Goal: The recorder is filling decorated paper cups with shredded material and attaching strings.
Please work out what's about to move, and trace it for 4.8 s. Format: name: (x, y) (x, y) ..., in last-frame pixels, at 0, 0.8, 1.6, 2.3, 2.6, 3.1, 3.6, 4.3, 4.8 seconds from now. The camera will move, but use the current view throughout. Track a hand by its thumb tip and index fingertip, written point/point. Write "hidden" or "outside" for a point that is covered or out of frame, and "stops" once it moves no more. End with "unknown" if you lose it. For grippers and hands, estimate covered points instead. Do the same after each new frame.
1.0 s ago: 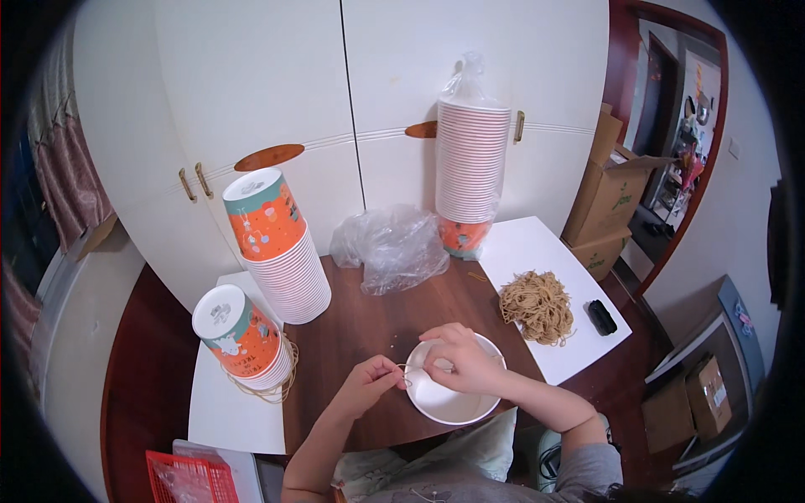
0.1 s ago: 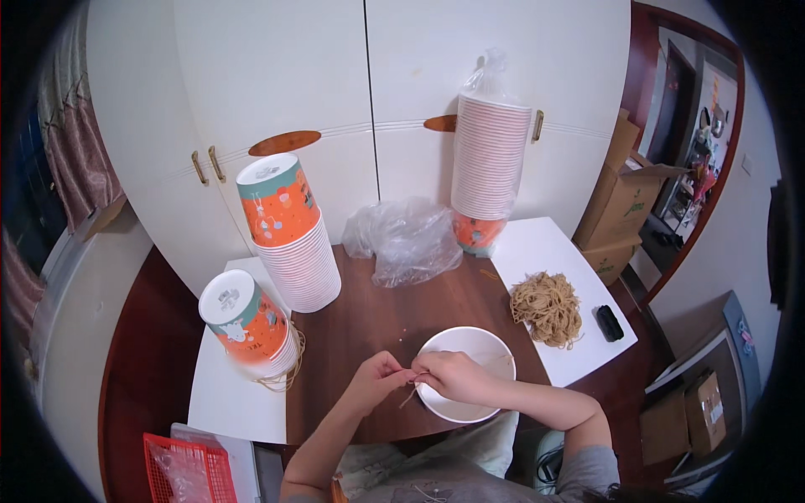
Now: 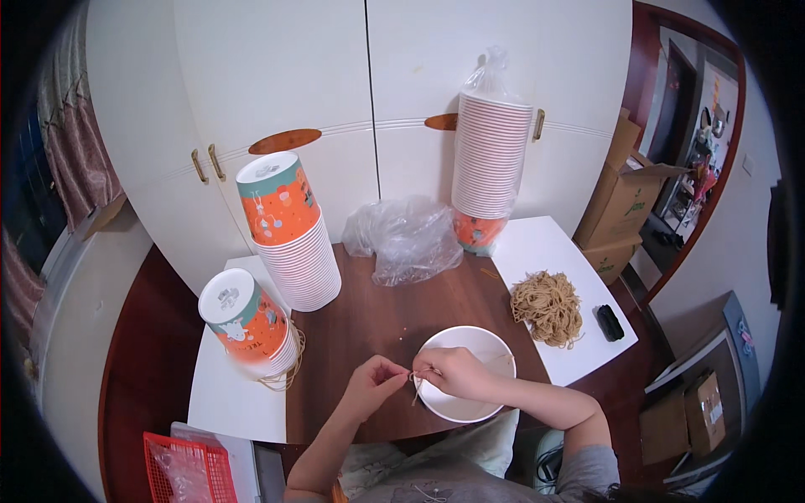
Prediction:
paper cup with white interior: (465, 375) (465, 375) (465, 375) (462, 375) (463, 374) (461, 374) (461, 374) (447, 375) (447, 375)

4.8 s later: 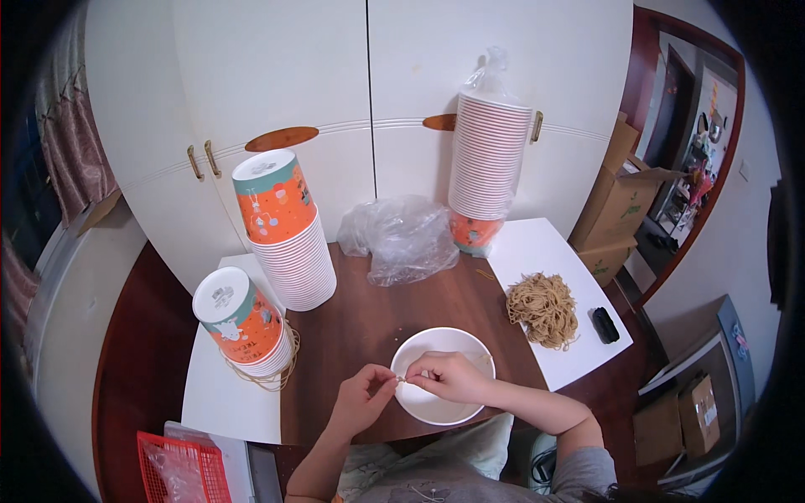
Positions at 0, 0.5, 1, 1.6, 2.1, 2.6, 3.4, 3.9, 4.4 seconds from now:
paper cup with white interior: (443, 376) (439, 377) (438, 378) (432, 371) (433, 370) (431, 375) (426, 371) (432, 369) (423, 367)
piece of tan twine: (402, 379) (405, 376) (407, 380) (404, 373) (396, 365) (392, 352) (392, 336) (395, 359) (394, 352)
left hand: (393, 382)/(391, 375) (399, 380)/(399, 376) (399, 379)/(400, 375) (398, 381)/(396, 372) (390, 371)/(387, 364) (381, 371)/(378, 365) (387, 382)/(386, 378) stops
right hand: (414, 381)/(411, 378) (412, 381)/(412, 376) (416, 380)/(415, 377) (410, 376)/(407, 371) (399, 364)/(396, 362) (403, 337)/(400, 341) (396, 334)/(394, 330) (389, 351)/(372, 336) (386, 340)/(377, 330)

